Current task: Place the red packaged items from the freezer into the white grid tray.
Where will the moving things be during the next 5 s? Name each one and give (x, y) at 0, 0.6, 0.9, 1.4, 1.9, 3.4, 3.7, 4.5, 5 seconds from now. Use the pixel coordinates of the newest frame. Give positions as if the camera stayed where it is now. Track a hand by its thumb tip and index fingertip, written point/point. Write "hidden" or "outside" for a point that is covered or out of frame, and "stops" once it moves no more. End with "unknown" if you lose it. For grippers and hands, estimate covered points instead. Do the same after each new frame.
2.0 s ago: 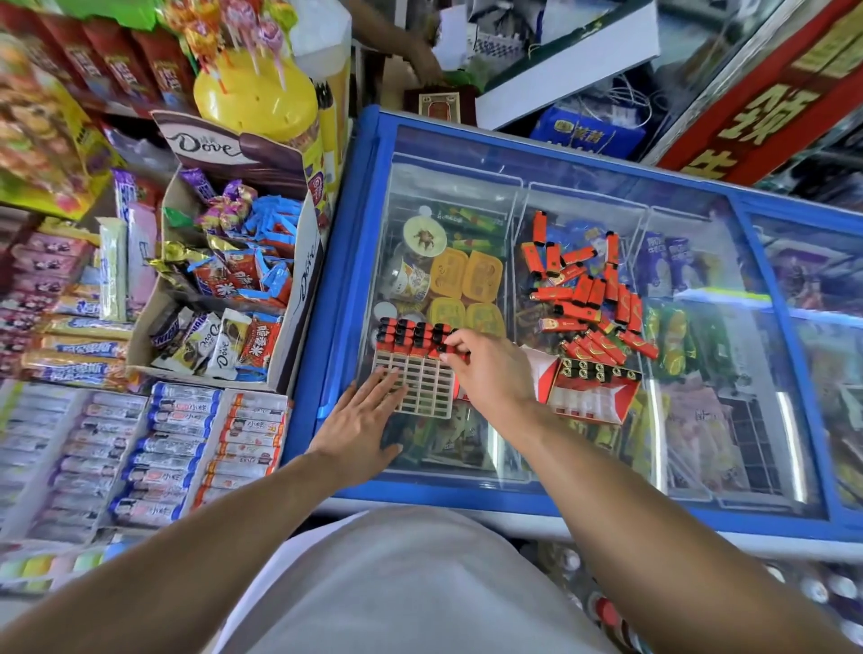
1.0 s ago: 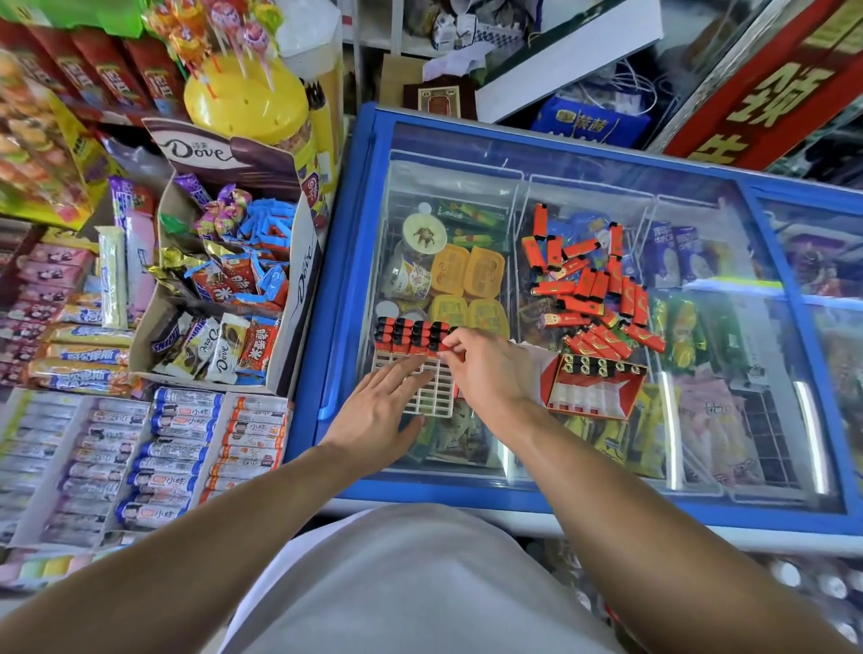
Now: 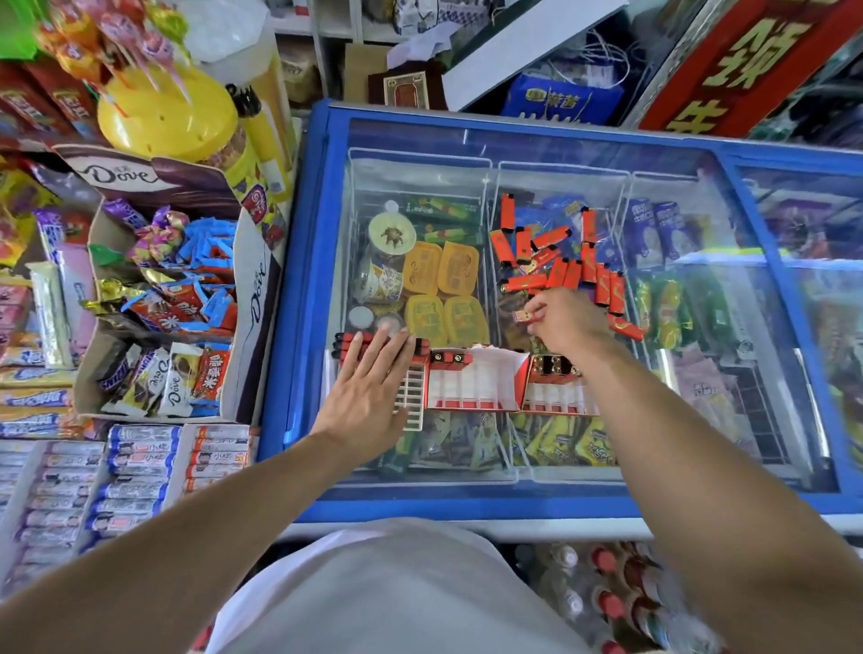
red lighter with black top: (529, 316) (482, 322) (470, 319) (439, 350) (416, 354) stops
red lighter with gold top: hidden hidden hidden hidden hidden hidden (510, 281) (602, 332) (598, 375)
left hand: (406, 405)/(407, 334) (406, 403)/(403, 332) (407, 402)/(403, 332) (386, 408)/(387, 334) (369, 421)/(372, 346) (398, 460)/(407, 400) (400, 457)/(410, 399) (455, 469)/(474, 413) (452, 472)/(475, 407)
right hand: (528, 327)/(522, 315) (493, 332)/(493, 326) (457, 329)/(462, 318) (433, 356)/(440, 340) (419, 365)/(425, 351) (518, 305)/(510, 288) (524, 298)/(505, 270) (591, 334)/(603, 318) (595, 384)/(598, 372)

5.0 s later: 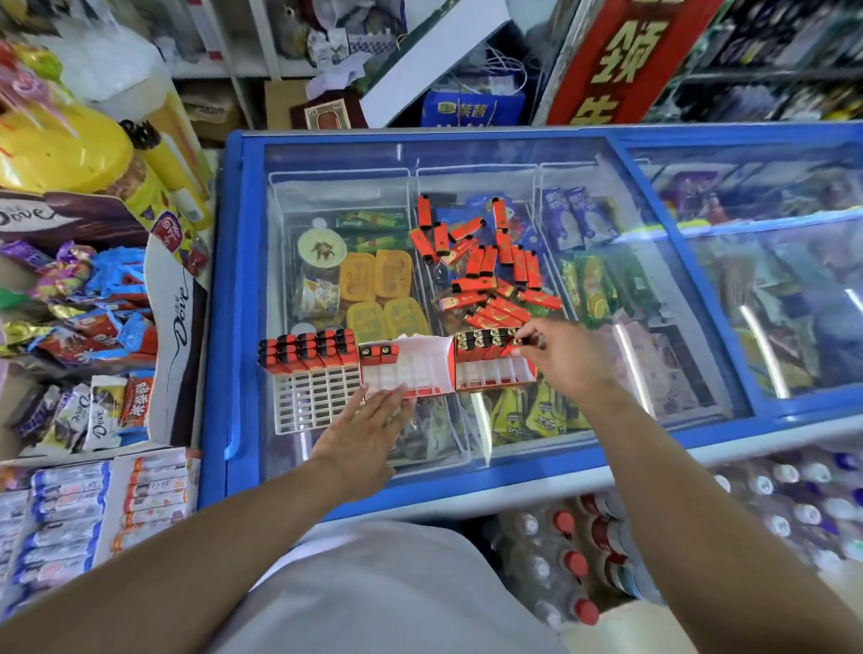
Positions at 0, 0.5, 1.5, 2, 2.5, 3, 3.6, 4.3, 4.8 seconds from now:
red lighter with gold top: (541, 298) (541, 298) (530, 291) (572, 334) (541, 337) (535, 334) (522, 332) stops
red lighter with gold top: hidden hidden hidden hidden hidden hidden (497, 308) (468, 307) (484, 351)
left hand: (398, 458)/(411, 392) (399, 453)/(412, 391) (393, 448)/(399, 398) (445, 391)/(480, 335) (442, 399)/(476, 336) (448, 401)/(477, 338) (391, 444)/(410, 389) (396, 447)/(417, 387) (399, 449)/(417, 390)
right hand: (516, 351)/(517, 339) (518, 335)/(522, 328) (538, 301)/(538, 284) (558, 332)/(572, 317) (528, 350)/(536, 335) (524, 340)/(531, 325) (491, 328)/(496, 298) (468, 326)/(467, 315) (480, 341)/(484, 330)

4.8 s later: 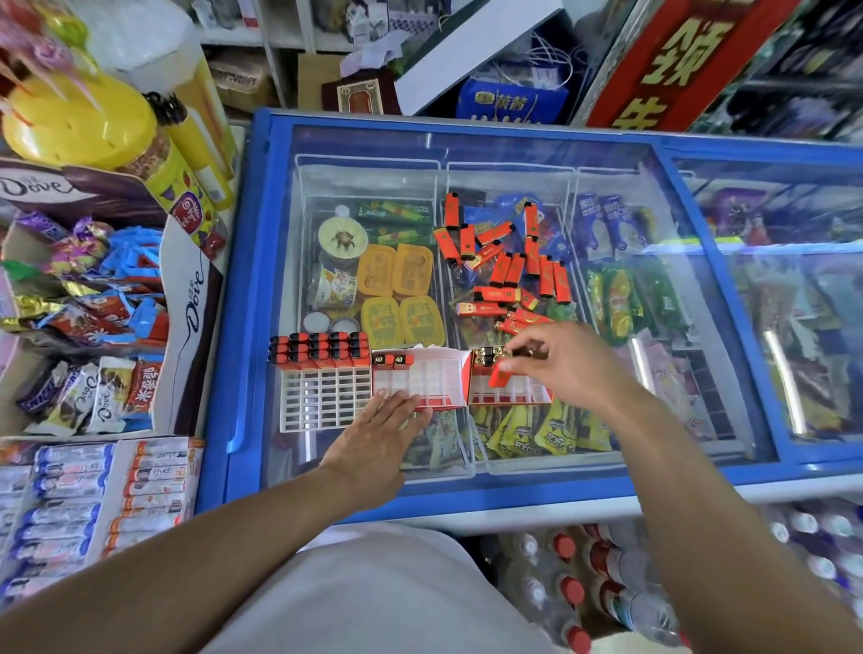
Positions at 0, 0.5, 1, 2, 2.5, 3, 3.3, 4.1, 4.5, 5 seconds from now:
red lighter with gold top: (503, 371) (488, 373) (478, 371) stops
red lighter with black top: hidden hidden hidden (467, 265) (427, 359) (428, 354) (420, 357) stops
red lighter with black top: (479, 309) (479, 309) (479, 309) (479, 309) (479, 309) (479, 309) (479, 309) (455, 297) (367, 351) (282, 372)
left hand: (404, 460)/(428, 401) (402, 464)/(427, 402) (410, 455)/(429, 397) (346, 447)/(345, 384) (350, 448)/(346, 383) (351, 453)/(347, 385) (352, 448)/(347, 386) (356, 446)/(350, 384) (350, 448)/(349, 384) (303, 461)/(295, 402)
right hand: (500, 362)/(505, 349) (486, 378)/(490, 364) (499, 327)/(498, 321) (459, 272)/(469, 260) (426, 362)/(431, 348) (425, 361)/(429, 344) (428, 345)/(433, 340) (454, 304)/(457, 296) (374, 360)/(355, 341) (287, 372)/(282, 357)

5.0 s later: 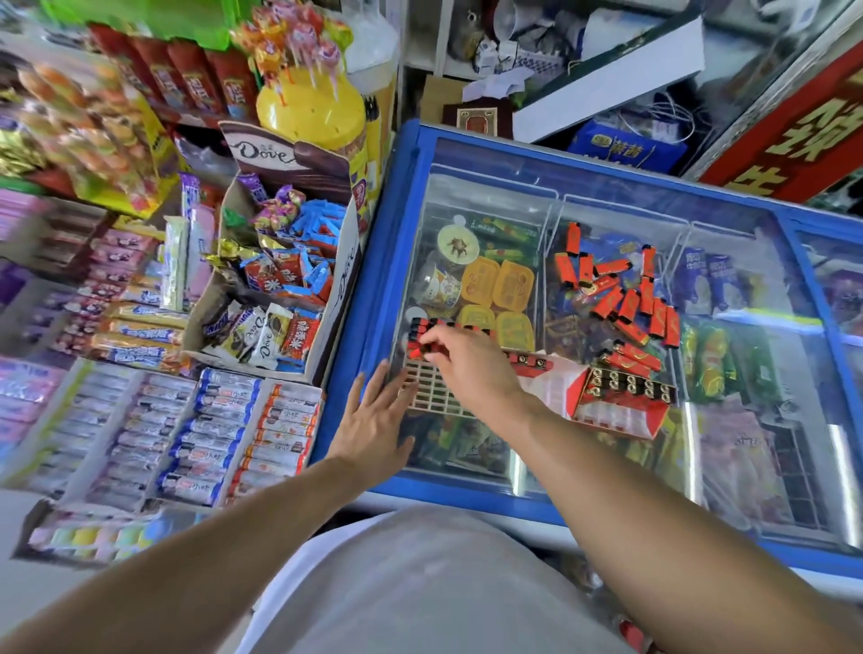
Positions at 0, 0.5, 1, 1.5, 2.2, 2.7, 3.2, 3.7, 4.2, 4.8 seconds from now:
red lighter with gold top: hidden hidden hidden hidden (606, 312) (597, 298) (629, 375) (628, 386) (617, 394) (612, 395)
left hand: (411, 436)/(413, 380) (404, 425)/(399, 364) (419, 393)/(417, 321) (448, 376)/(438, 303) (437, 384)/(436, 305) (438, 385)/(437, 304) (487, 404)/(516, 347) (492, 457)/(522, 404) (498, 459)/(522, 401) (503, 463)/(522, 402)
right hand: (429, 350)/(424, 336) (419, 347)/(419, 337) (493, 312)/(489, 304) (591, 304)/(594, 297) (594, 302)/(619, 317) (583, 299)/(599, 298) (636, 380)/(639, 366) (641, 386)/(650, 367) (621, 401)/(621, 386) (637, 375)/(636, 370)

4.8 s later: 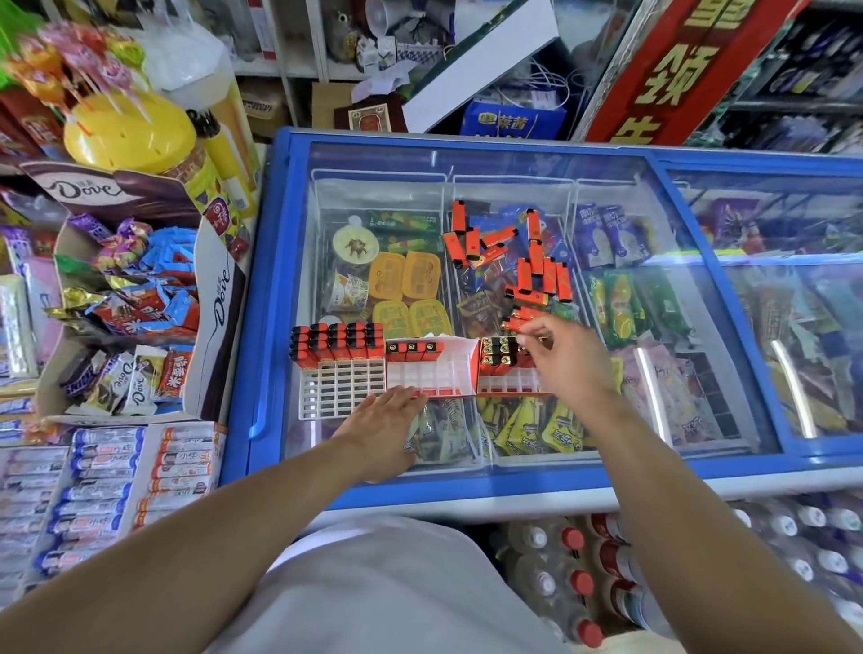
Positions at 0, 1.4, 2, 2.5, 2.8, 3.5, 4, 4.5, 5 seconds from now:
red lighter with gold top: (516, 325) (546, 354) (526, 359) stops
red lighter with gold top: (531, 314) (531, 314) (531, 314) (518, 319) (514, 318) (566, 360) (549, 362) (541, 361) (541, 361)
left hand: (415, 452)/(426, 386) (478, 411)/(504, 352) (464, 410)/(499, 349) (467, 407)/(500, 351) (471, 408)/(500, 349) (486, 409)/(510, 351) (486, 414)/(508, 353) (482, 408)/(508, 351) (447, 392)/(458, 329)
right hand: (521, 335)/(520, 331) (545, 358)/(545, 343) (526, 366)/(529, 352) (521, 330)/(518, 315) (519, 329)/(519, 322) (561, 363)/(563, 351) (544, 367)/(548, 354) (549, 316)/(544, 307) (518, 299)/(518, 280)

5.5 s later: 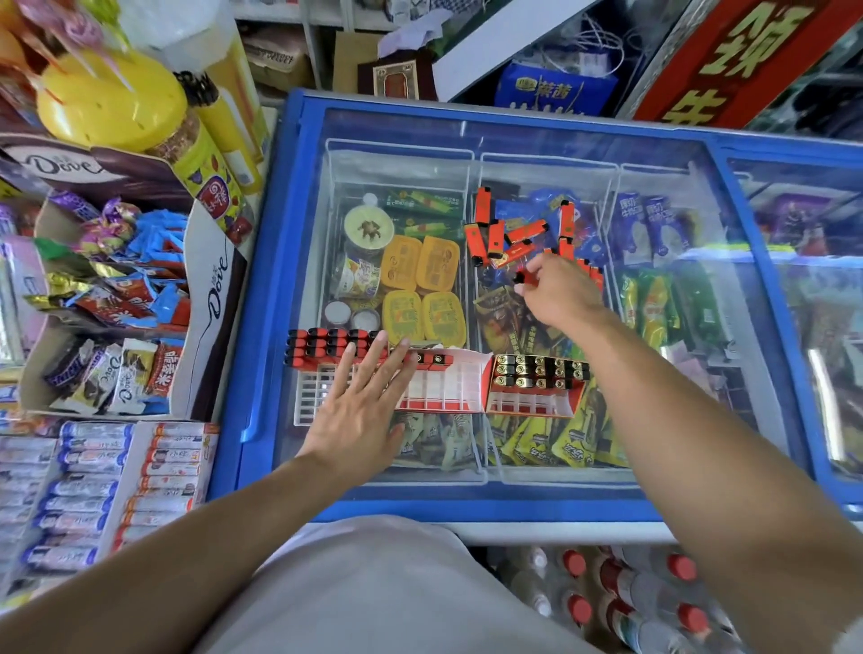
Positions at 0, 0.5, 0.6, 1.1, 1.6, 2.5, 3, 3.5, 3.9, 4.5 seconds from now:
red lighter with black top: (527, 276) (479, 360) (473, 360) (463, 361) stops
red lighter with gold top: (551, 272) (551, 272) (551, 272) (551, 272) (551, 272) (577, 274) (606, 401) (589, 389) stops
left hand: (402, 424)/(407, 354) (416, 459)/(434, 401) (408, 461)/(430, 401) (401, 463)/(431, 402) (424, 430)/(445, 381) (421, 414)/(432, 340) (491, 438)/(532, 382) (485, 446)/(525, 385) (487, 447)/(522, 392) (449, 406)/(454, 329)
right hand: (517, 286)/(529, 280) (478, 358)/(474, 342) (475, 363)/(475, 350) (463, 366)/(465, 350) (533, 292)/(538, 277) (561, 283)/(574, 272) (605, 399)/(611, 386) (577, 400)/(582, 383) (578, 394)/(585, 376) (590, 280)/(613, 274)

